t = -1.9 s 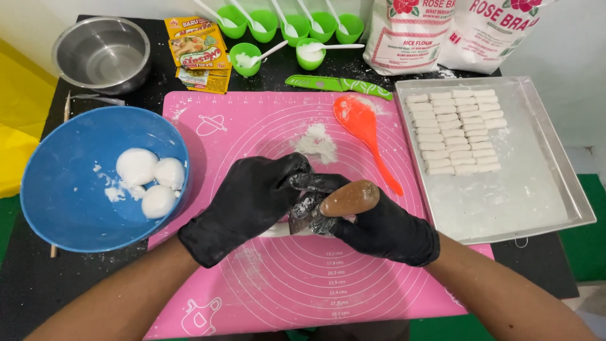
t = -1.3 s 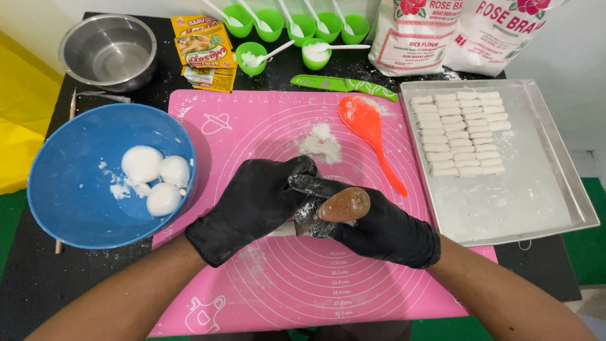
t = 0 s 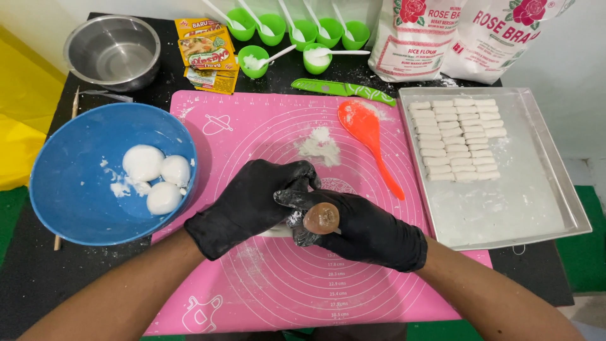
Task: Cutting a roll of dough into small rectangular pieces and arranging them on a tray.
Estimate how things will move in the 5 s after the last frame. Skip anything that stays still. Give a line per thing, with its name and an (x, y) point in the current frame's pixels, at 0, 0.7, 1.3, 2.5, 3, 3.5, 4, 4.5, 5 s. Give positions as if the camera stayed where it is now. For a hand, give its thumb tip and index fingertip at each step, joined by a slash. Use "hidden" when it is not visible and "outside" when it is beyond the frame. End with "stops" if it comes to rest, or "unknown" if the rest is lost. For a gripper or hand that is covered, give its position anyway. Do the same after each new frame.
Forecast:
metal scraper with wooden handle: (314, 221) (311, 217) (315, 220) (272, 208) stops
left hand: (305, 202)/(307, 190) (300, 199)/(301, 187) (302, 182)/(299, 172) (257, 108)/(313, 131) (262, 113)/(313, 135) stops
right hand: (300, 235)/(293, 201) (296, 234)/(292, 197) (303, 225)/(297, 195) (253, 228)/(248, 206) (251, 232)/(245, 205) (252, 234)/(248, 206) (258, 234)/(250, 208) (257, 233)/(249, 212) (255, 231)/(249, 203)

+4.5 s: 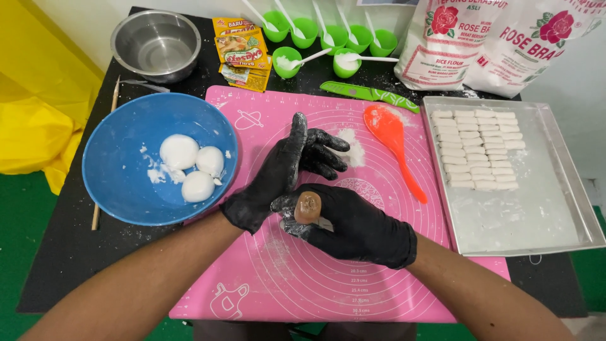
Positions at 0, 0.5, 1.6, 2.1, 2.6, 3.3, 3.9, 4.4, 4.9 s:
metal scraper with wooden handle: (305, 210) (305, 208) (418, 140) (403, 167) (395, 179) (404, 150) (400, 158) (398, 162) (402, 157)
left hand: (303, 117)/(347, 143) (303, 116)/(345, 141) (338, 205)/(336, 171) (290, 249)/(292, 219) (194, 204)/(194, 181) (380, 186)/(374, 179) (372, 208)/(377, 190) (371, 212)/(380, 191) (372, 210)/(383, 191)
right hand: (292, 228)/(284, 207) (289, 226)/(284, 199) (395, 145)/(405, 129) (384, 173)/(389, 164) (385, 185)/(386, 182) (392, 162)/(399, 141) (398, 159)/(394, 139) (395, 162)/(390, 146) (400, 154)/(399, 147)

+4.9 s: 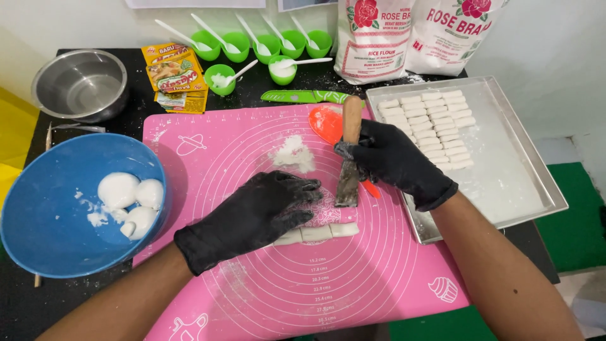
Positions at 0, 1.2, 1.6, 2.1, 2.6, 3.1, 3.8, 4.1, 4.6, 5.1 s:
metal scraper with wooden handle: (349, 152) (344, 167) (344, 167) (342, 160) (337, 172) (336, 179) (338, 205) (348, 208) (349, 141) (348, 165)
short white dough piece: (344, 229) (344, 229) (344, 229) (344, 229) (344, 229) (347, 240) (361, 256) (378, 263) (315, 204) (307, 189)
left hand: (313, 214)/(323, 193) (313, 216)/(322, 196) (312, 215)/(322, 196) (313, 214)/(322, 198) (312, 214)/(322, 196) (313, 214)/(323, 195) (316, 212)/(326, 199) (319, 217)/(326, 201) (310, 193)/(324, 199) (297, 172)/(324, 197)
right hand: (346, 150)/(345, 143) (345, 164)/(336, 151) (347, 165)/(338, 154) (346, 159)/(336, 148) (339, 174)/(330, 164) (336, 183)/(330, 176) (342, 207)/(334, 198) (346, 207)/(340, 203) (349, 134)/(347, 135) (338, 169)/(350, 145)

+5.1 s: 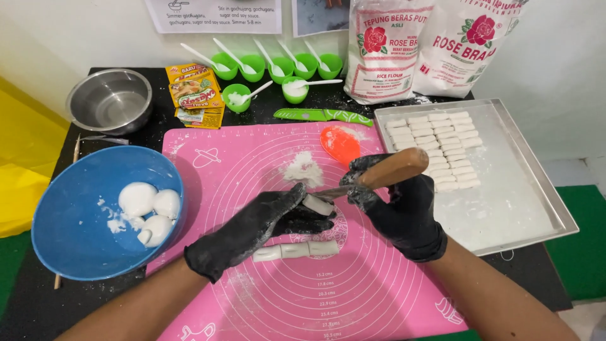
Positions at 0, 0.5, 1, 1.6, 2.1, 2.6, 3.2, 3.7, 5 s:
metal scraper with wooden handle: (358, 182) (384, 137) (375, 158) (372, 166) (370, 162) (367, 154) stops
short white dough piece: (318, 205) (313, 197) (307, 188) (309, 187) (314, 187) (317, 186) (321, 188) (322, 192) (312, 185)
left hand: (309, 187)/(333, 213) (300, 183)/(324, 201) (295, 180)/(320, 189) (295, 180)/(319, 189) (295, 180)/(322, 190) (289, 180)/(324, 186) (295, 187)/(336, 190) (297, 195)/(333, 196) (280, 183)/(324, 187)
right hand: (348, 185)/(359, 163) (384, 124)/(387, 114) (370, 146)/(372, 134) (370, 153)/(376, 138) (352, 158)/(354, 136) (320, 199)/(325, 171) (319, 200)/(320, 177) (317, 206)/(319, 180) (321, 197)/(326, 174)

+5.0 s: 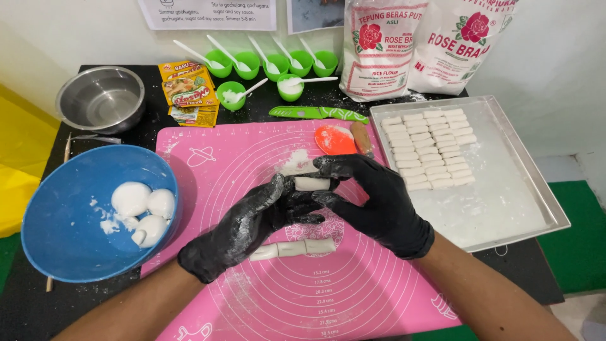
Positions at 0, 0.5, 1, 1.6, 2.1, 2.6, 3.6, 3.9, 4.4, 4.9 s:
short white dough piece: (312, 184) (312, 185) (321, 195) (321, 196) (319, 195) (318, 190) (323, 197) (326, 198) (322, 196) (314, 189)
left hand: (278, 182)/(322, 186) (283, 183)/(324, 186) (292, 190)/(337, 199) (291, 189)/(337, 198) (294, 183)/(339, 198) (289, 179)/(333, 194) (288, 176)/(343, 193) (297, 185)/(345, 200) (285, 176)/(337, 193) (286, 176)/(331, 187)
right hand: (319, 196)/(324, 172) (317, 196)/(323, 172) (315, 205)/(316, 183) (316, 207)/(316, 182) (317, 206)/(317, 180) (319, 200)/(323, 176) (314, 211)/(316, 182) (317, 211)/(318, 184) (312, 220)/(314, 181) (313, 202)/(313, 178)

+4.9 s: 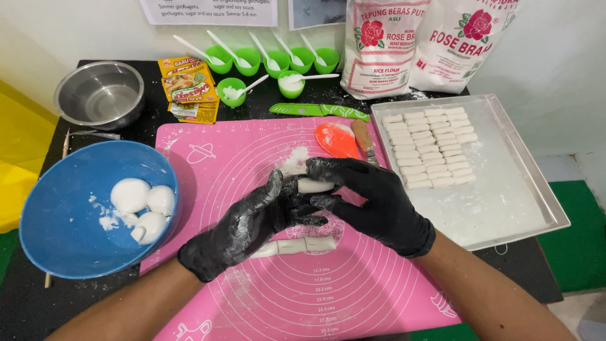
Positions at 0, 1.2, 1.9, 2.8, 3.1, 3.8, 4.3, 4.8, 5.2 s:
short white dough piece: (315, 186) (320, 196) (315, 188) (320, 189) (318, 184) (342, 165) (427, 137) (480, 145) (476, 146)
left hand: (287, 173)/(332, 185) (291, 174)/(336, 186) (286, 174)/(328, 174) (294, 180)/(317, 165) (287, 174)/(322, 167) (291, 179)/(306, 155) stops
right hand: (314, 199)/(314, 174) (313, 213)/(309, 184) (313, 198)/(315, 165) (312, 203)/(310, 171) (319, 196)/(317, 176) (343, 170)/(334, 153) (415, 148)/(417, 122) (481, 148)/(477, 135) (478, 152)/(475, 135)

